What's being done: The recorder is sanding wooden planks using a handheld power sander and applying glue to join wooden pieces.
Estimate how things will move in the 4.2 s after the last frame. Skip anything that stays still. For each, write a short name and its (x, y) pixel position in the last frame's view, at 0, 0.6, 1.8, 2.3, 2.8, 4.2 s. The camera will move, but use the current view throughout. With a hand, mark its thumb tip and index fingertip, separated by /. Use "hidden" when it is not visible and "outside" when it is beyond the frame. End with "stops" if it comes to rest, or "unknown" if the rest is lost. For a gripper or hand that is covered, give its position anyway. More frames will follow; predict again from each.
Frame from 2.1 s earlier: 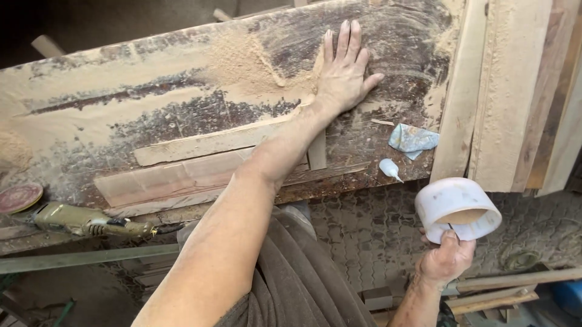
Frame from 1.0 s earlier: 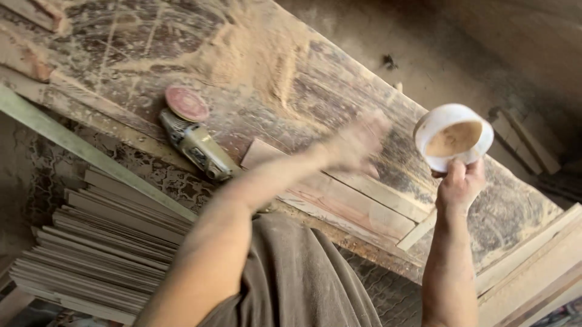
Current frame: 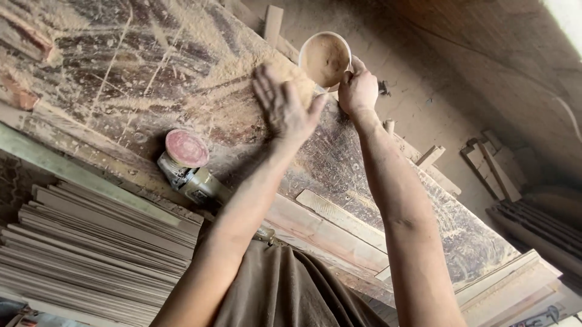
white plastic cup of sawdust: (325, 60) (328, 52) (457, 124) (421, 216) (437, 264) (437, 264)
long green straightedge strip: (82, 177) (82, 177) (82, 177) outside (2, 40) (323, 192)
left hand: (321, 94)/(289, 73) (239, 31)/(209, 4) (177, 80)/(151, 45) (39, 60)/outside (17, 75)/outside (124, 186)/(126, 172)
right hand: (349, 70)/(349, 55) (357, 62)/(355, 43) (477, 162)/(481, 152) (417, 231)/(426, 225) (403, 235)/(415, 231) (329, 268)/(341, 247)

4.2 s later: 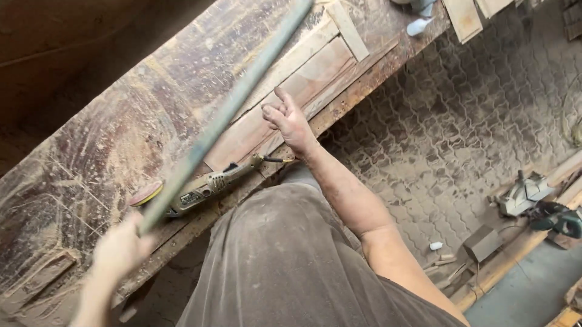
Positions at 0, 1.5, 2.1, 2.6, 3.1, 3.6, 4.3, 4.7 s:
small white glue bottle: (417, 27) (410, 31) (442, 41) (426, 78) (413, 111) (395, 113) (399, 93) (401, 84)
reddish grooved wooden plank: (273, 111) (273, 111) (273, 111) (273, 111) (273, 111) (323, 73) (362, 31) (362, 31)
long green straightedge strip: (232, 104) (244, 4) hidden hidden hidden hidden hidden hidden
left hand: (151, 235)/(148, 231) (387, 75)/(368, 63) (447, 39)/(445, 36) (478, 61)/(468, 66) (429, 95)/(424, 99) (408, 96)/(401, 100) (413, 78)/(403, 78) (415, 67)/(406, 68)
right hand: (272, 108)/(273, 93) (413, 24)/(413, 14) (471, 16)/(469, 9) (496, 44)/(479, 48) (388, 29)/(379, 15) (376, 38)/(369, 24) outside outside

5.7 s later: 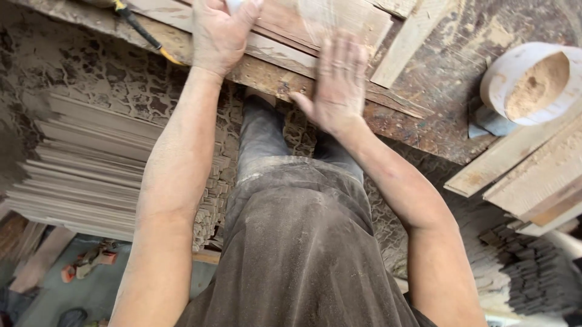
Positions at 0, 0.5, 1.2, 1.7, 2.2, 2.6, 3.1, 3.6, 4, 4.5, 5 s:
small white glue bottle: (235, 5) (249, 21) (301, 49) (319, 82) (330, 81) (332, 84) (328, 83) (318, 80) (311, 80) (331, 85) (297, 75)
left hand: (252, 5)/outside (257, 33)/(258, 22) (314, 58)/(310, 35) (325, 89)/(313, 84) (335, 89)/(326, 71) (338, 91)/(328, 78) (334, 90)/(324, 83) (325, 86)/(317, 77) (319, 85)/(310, 80) (331, 89)/(320, 93) (304, 80)/(297, 75)
right hand: (294, 93)/(334, 42) (304, 105)/(338, 58) (324, 115)/(348, 77) (334, 113)/(349, 80) (362, 74)/(396, 27) (361, 72)/(389, 29) (362, 74)/(392, 32) (363, 73)/(393, 32) (365, 72)/(394, 32) (368, 74)/(398, 33) (367, 70)/(396, 27)

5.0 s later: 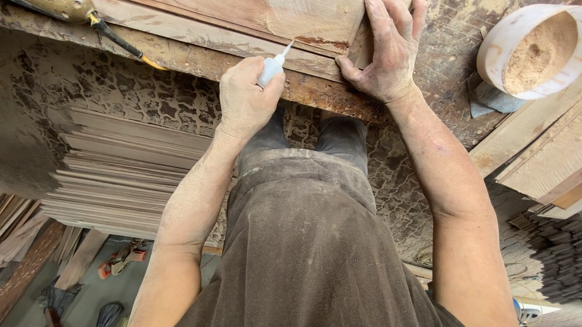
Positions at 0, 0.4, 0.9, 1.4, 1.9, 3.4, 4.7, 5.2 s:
small white glue bottle: (271, 69) (239, 60) (233, 53) (246, 112) (222, 122) (223, 68) (388, 69) (388, 69)
reddish grooved wooden plank: (255, 15) (255, 15) (255, 15) (255, 15) (186, 59) outside outside (309, 5)
left hand: (278, 73)/(271, 68) (244, 61)/(240, 65) (232, 58)/(231, 62) (245, 138)/(243, 123) (218, 160)/(215, 143) (120, 78)/outside (274, 50)/(283, 22) (326, 73)/(333, 44)
right hand: (351, 56)/(374, 4) (350, 55)/outside (349, 53)/outside (333, 72)/(357, 27) (322, 51)/(344, 31) (165, 85)/(179, 64) (382, 90)/(429, 83) (381, 119)/(395, 94)

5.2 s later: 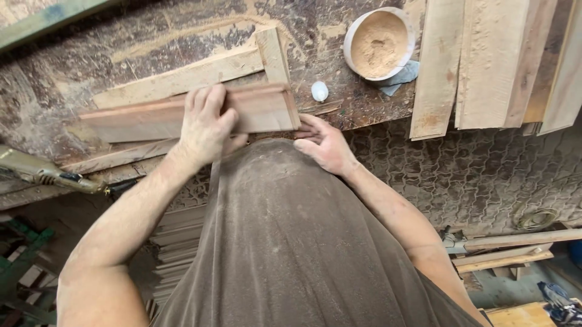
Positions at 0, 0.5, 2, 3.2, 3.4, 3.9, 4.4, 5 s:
small white glue bottle: (319, 91) (319, 91) (319, 91) (319, 91) (319, 91) (319, 91) (319, 91) (334, 95)
reddish grooved wooden plank: (191, 114) (205, 115) (185, 110) (179, 111) (176, 111) (180, 109) (192, 112) (193, 115)
left hand: (241, 137)/(226, 121) (257, 140)/(239, 117) (256, 134)/(249, 112) (252, 122)/(243, 111) (249, 120)/(241, 110) (255, 114)/(244, 110) (256, 123)/(245, 111) (257, 122)/(248, 111)
right hand: (299, 142)/(302, 117) (361, 79)/(361, 85) (284, 83)/(304, 77) (283, 80)/(300, 82) (273, 76)/(290, 82) (314, 93)/(318, 89) (327, 106)/(340, 75) (335, 106)/(339, 80)

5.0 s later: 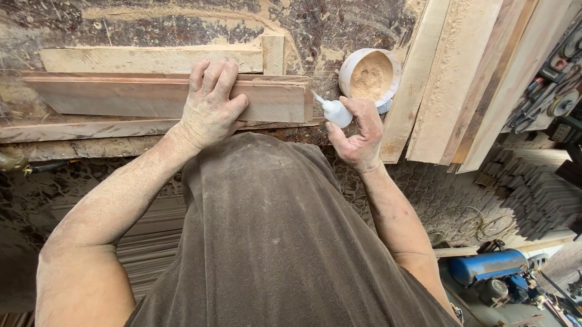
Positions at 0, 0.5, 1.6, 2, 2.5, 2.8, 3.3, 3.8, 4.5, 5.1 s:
small white glue bottle: (336, 112) (340, 113) (340, 111) (334, 110) (322, 104) (338, 105) (316, 92) (324, 90) stops
reddish grooved wooden plank: (173, 98) (176, 97) (176, 99) (175, 99) (168, 99) (170, 95) (178, 89) (180, 85) (182, 90) (176, 89)
right hand: (334, 122)/(345, 99) (334, 122)/(344, 99) (334, 120)/(344, 99) (331, 119)/(341, 97) (320, 114)/(326, 93) (332, 115)/(340, 94) (306, 96)/(316, 77) (373, 88)/(374, 94) (355, 74)/(360, 77) (310, 74)/(313, 70)

